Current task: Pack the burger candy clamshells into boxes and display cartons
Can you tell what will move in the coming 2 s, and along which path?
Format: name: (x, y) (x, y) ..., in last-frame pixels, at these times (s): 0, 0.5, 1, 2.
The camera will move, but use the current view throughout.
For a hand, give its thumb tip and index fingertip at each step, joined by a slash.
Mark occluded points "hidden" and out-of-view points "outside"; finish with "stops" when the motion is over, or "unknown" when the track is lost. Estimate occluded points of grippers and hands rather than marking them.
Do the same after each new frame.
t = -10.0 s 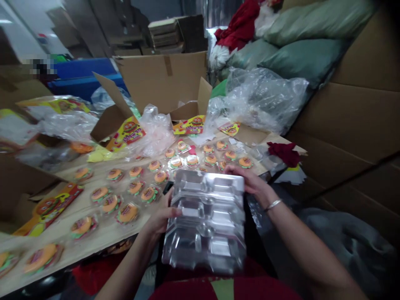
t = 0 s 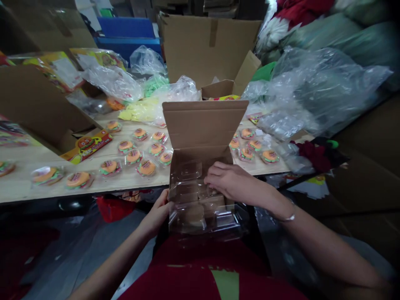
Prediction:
yellow burger-print display carton: (201, 171) (196, 165) (196, 160) (199, 161)
clear plastic compartment tray: (203, 204) (199, 191) (201, 184) (199, 190)
left hand: (180, 204)/(181, 191) (181, 196)/(176, 173) (210, 196)/(205, 161) (181, 165)/(180, 156)
right hand: (212, 180)/(210, 184) (199, 174)/(197, 175) (224, 166)/(220, 148) (198, 193)/(191, 174)

